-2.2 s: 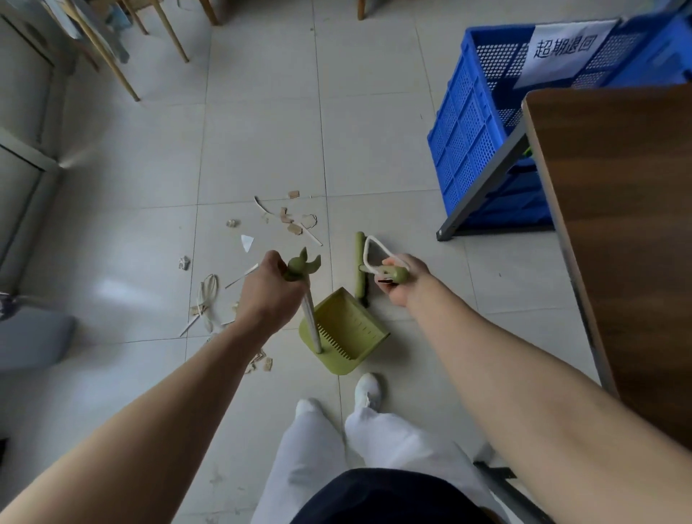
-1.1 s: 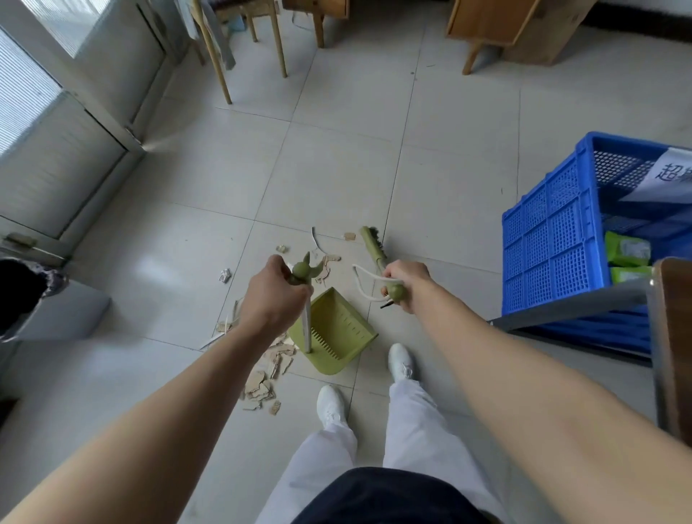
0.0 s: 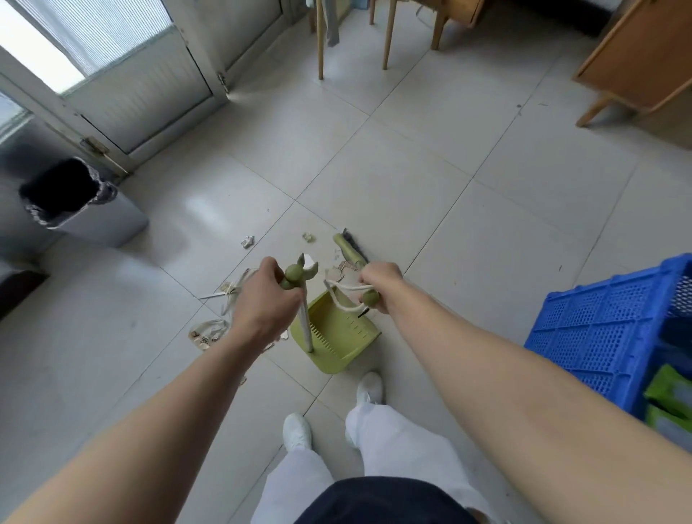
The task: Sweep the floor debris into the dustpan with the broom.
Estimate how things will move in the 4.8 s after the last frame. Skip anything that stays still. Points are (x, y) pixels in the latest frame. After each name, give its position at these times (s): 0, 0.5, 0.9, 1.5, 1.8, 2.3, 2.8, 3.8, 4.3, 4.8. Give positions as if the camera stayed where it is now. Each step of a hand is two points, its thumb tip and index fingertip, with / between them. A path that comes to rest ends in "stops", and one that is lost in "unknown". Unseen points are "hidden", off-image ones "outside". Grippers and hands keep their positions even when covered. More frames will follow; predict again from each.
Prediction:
green broom with cord loop: (358, 263) (333, 305) (297, 347) (253, 367) (365, 343) (443, 303) (489, 245) (318, 137) (322, 179) (315, 210)
green long-handled dustpan: (331, 328) (249, 378) (196, 446) (193, 455) (255, 403) (377, 330) (404, 267) (304, 184) (326, 221) (325, 272)
pile of cardboard scraps and string: (229, 300) (273, 289) (252, 302) (257, 301) (242, 286) (242, 286) (242, 286) (242, 286) (242, 286) (250, 291)
left hand: (301, 278)/(286, 282) (214, 340)/(197, 347) (166, 386)/(145, 393) (159, 401)/(144, 400) (230, 350)/(218, 347) (353, 279)/(339, 277) (382, 215)/(369, 212) (268, 171)/(256, 174) (276, 217)/(263, 219) (276, 273)/(265, 283)
right hand: (359, 281)/(362, 281) (329, 336)/(328, 324) (313, 366)/(312, 360) (285, 369)/(279, 370) (384, 345)/(378, 336) (443, 299)/(446, 291) (489, 254)/(487, 245) (329, 151)/(324, 154) (342, 182)/(340, 182) (328, 234)/(320, 231)

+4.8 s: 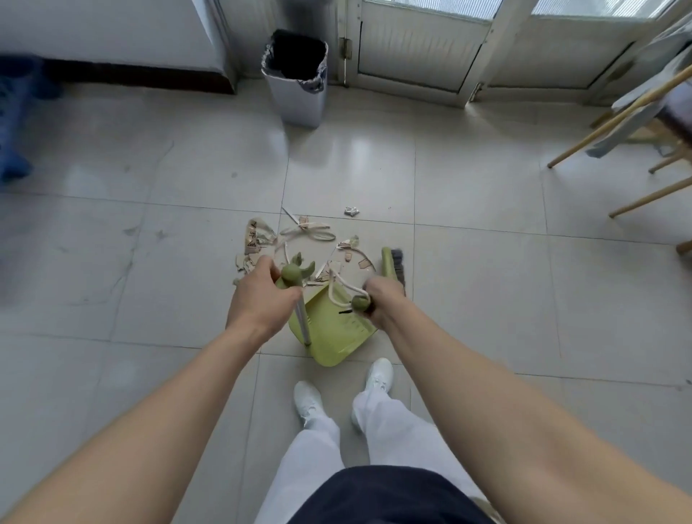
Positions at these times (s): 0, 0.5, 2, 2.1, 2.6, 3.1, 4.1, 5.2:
green broom with cord loop: (386, 272) (341, 293) (347, 181) (341, 186) (324, 225) (347, 269) (274, 302) (253, 153)
green long-handled dustpan: (327, 326) (249, 353) (337, 226) (329, 234) (289, 306) (268, 383) (227, 404) (243, 235)
pile of cardboard scraps and string: (303, 248) (275, 256) (295, 204) (290, 205) (272, 242) (243, 295) (207, 310) (215, 190)
left hand: (297, 285)/(282, 282) (230, 309)/(210, 305) (290, 209)/(276, 206) (281, 217)/(265, 216) (233, 301)/(214, 311) (202, 370)/(181, 380) (168, 399)/(150, 408) (188, 230)/(173, 239)
right hand: (373, 298)/(369, 291) (351, 295)/(347, 293) (348, 197)/(346, 190) (351, 199)/(351, 192) (333, 239)/(323, 235) (345, 257)/(338, 251) (258, 262)/(259, 261) (263, 148)/(257, 142)

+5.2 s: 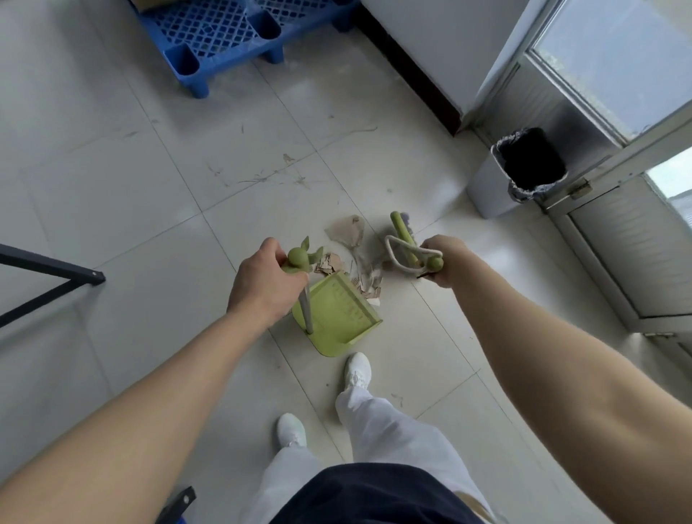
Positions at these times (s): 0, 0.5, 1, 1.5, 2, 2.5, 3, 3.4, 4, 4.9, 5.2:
green broom with cord loop: (411, 247) (375, 239) (358, 253) (357, 277) (335, 320) (324, 316) (359, 318) (359, 331) (330, 370) (340, 383) (333, 397)
green long-handled dustpan: (332, 313) (319, 308) (286, 318) (245, 356) (214, 402) (218, 417) (225, 423) (214, 440) (216, 431) (233, 407) (235, 405)
pile of cardboard scraps and string: (351, 259) (335, 260) (323, 275) (303, 306) (278, 342) (290, 347) (297, 362) (289, 367) (277, 377) (289, 377) (272, 396)
left hand: (301, 269)/(286, 265) (284, 269)/(268, 264) (250, 285)/(232, 287) (204, 319)/(183, 319) (178, 364)/(158, 361) (173, 391)/(151, 394) (174, 391)/(151, 396) (169, 411)/(144, 417) (175, 407)/(155, 411) (196, 379)/(178, 379) (196, 378)/(179, 377)
right hand: (422, 250)/(423, 245) (386, 247)/(389, 245) (374, 271)/(376, 270) (373, 300)/(374, 301) (351, 348)/(350, 347) (351, 337)/(356, 335) (382, 345)/(386, 347) (369, 350)/(373, 354) (364, 399)/(363, 401) (367, 426)/(361, 425) (385, 445)/(376, 416)

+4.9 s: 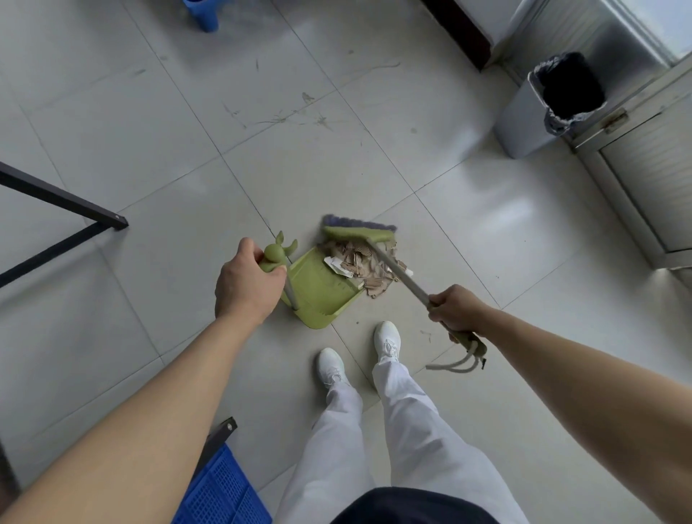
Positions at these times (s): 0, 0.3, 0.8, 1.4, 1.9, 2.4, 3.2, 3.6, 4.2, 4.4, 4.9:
green broom with cord loop: (407, 281) (406, 287) (433, 286) (385, 275) (380, 308) (430, 321) (372, 305) (392, 337) (380, 388) (378, 351) (362, 401)
green long-handled dustpan: (315, 290) (317, 288) (306, 290) (303, 296) (317, 308) (327, 345) (309, 369) (301, 372) (295, 384) (289, 398) (285, 410)
pile of cardboard scraps and string: (364, 266) (356, 274) (345, 277) (325, 281) (330, 302) (336, 331) (319, 347) (311, 350) (305, 373) (301, 376) (293, 399)
left hand: (276, 263)/(260, 261) (277, 260)/(261, 259) (284, 272)/(268, 268) (277, 276)/(262, 269) (282, 285)/(268, 280) (276, 331)/(259, 333) (261, 363)/(245, 369) (261, 367)/(242, 371) (255, 385)/(238, 386) (244, 405)/(227, 410) (243, 421)/(225, 428)
right hand: (438, 317)/(430, 318) (467, 323)/(450, 303) (434, 315)/(433, 315) (404, 306)/(400, 307) (411, 333)/(409, 338) (441, 344)/(439, 343) (386, 327)/(389, 330) (419, 371)/(410, 367) (419, 424)/(412, 431) (400, 378)/(395, 384) (395, 429)/(389, 434)

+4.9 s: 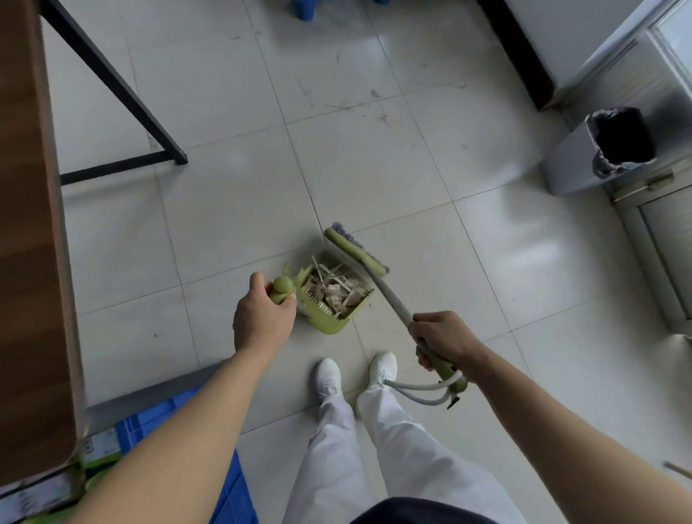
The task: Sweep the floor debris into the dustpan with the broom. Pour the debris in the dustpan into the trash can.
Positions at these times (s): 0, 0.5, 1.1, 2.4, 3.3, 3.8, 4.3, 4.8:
green broom with cord loop: (396, 305) (398, 306) (407, 320) (351, 359) (439, 262) (605, 136) outside outside
green long-handled dustpan: (327, 295) (310, 319) (322, 325) (276, 372) (363, 246) (513, 130) (661, 12) outside
pile of cardboard scraps and string: (335, 288) (320, 310) (332, 318) (285, 365) (374, 236) (532, 123) (685, 4) outside
left hand: (289, 292)/(274, 292) (265, 323)/(247, 324) (277, 330)/(258, 328) (235, 372)/(215, 373) (308, 224)/(297, 214) (468, 72)/(449, 72) outside outside
right hand: (420, 336)/(414, 336) (432, 333)/(433, 334) (405, 354)/(406, 358) (364, 385)/(362, 393) (456, 291)/(458, 298) (630, 172)/(616, 170) outside outside

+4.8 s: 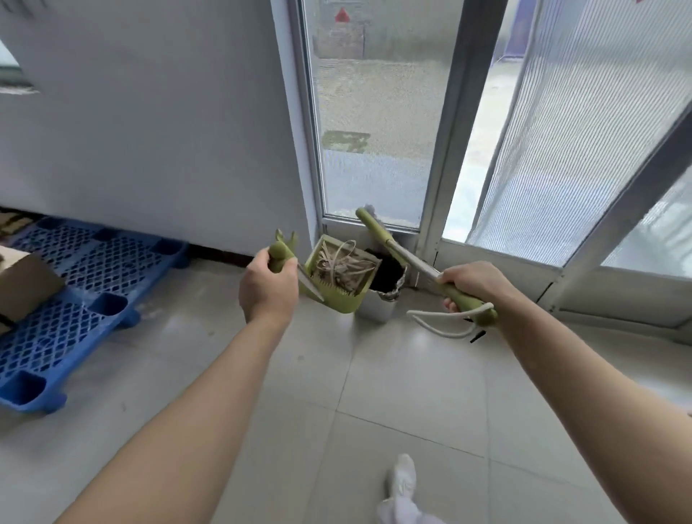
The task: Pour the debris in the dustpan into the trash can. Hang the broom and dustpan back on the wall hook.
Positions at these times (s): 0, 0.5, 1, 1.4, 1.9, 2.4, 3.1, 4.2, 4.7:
green broom with cord loop: (417, 263) (415, 215) (399, 216) (396, 219) (400, 223) (403, 227) (404, 225) (398, 213) (392, 201)
green long-handled dustpan: (335, 278) (355, 217) (342, 186) (333, 184) (349, 204) (355, 214) (354, 214) (340, 196) (336, 204)
pile of cardboard scraps and string: (344, 267) (362, 212) (351, 195) (346, 186) (361, 206) (368, 223) hidden hidden hidden
left hand: (290, 256)/(285, 257) (339, 195)/(342, 193) (347, 189)/(350, 187) (340, 204)/(344, 199) (336, 234)/(348, 227) (342, 255)/(353, 249) (334, 251)/(349, 246) (334, 192)/(338, 187) (344, 148)/(346, 146)
right hand: (441, 283)/(438, 287) (434, 228)/(432, 232) (414, 230)/(411, 233) (410, 229)/(405, 230) (414, 233)/(409, 235) (419, 240)/(412, 239) (419, 235)/(412, 234) (411, 214)/(410, 209) (412, 185)/(409, 185)

